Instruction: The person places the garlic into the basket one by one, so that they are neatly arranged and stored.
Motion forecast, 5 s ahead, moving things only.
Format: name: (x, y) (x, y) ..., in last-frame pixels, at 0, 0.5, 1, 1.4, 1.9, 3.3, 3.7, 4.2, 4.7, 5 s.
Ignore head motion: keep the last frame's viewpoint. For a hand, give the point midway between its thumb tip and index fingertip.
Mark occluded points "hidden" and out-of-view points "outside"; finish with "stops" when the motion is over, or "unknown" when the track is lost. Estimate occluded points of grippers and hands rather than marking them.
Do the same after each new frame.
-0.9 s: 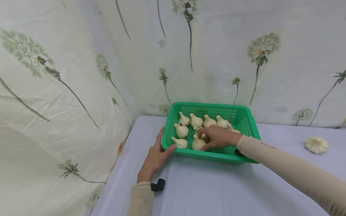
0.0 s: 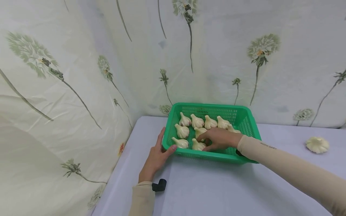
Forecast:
white garlic bulb: (318, 145) (318, 145) (318, 145) (318, 145) hidden (316, 143) (314, 143) (301, 137) (285, 133) (276, 129)
right hand: (205, 146) (217, 134) (249, 126) (282, 121) (312, 140) (318, 142) (317, 141) (302, 136) (283, 133) (275, 128)

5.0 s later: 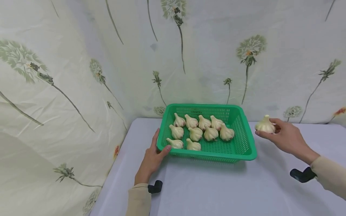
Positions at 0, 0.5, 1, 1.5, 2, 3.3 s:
white garlic bulb: (265, 126) (245, 123) (218, 133) (208, 141) (208, 145) hidden
right hand: (265, 126) (248, 123) (221, 135) (215, 145) (212, 146) unknown

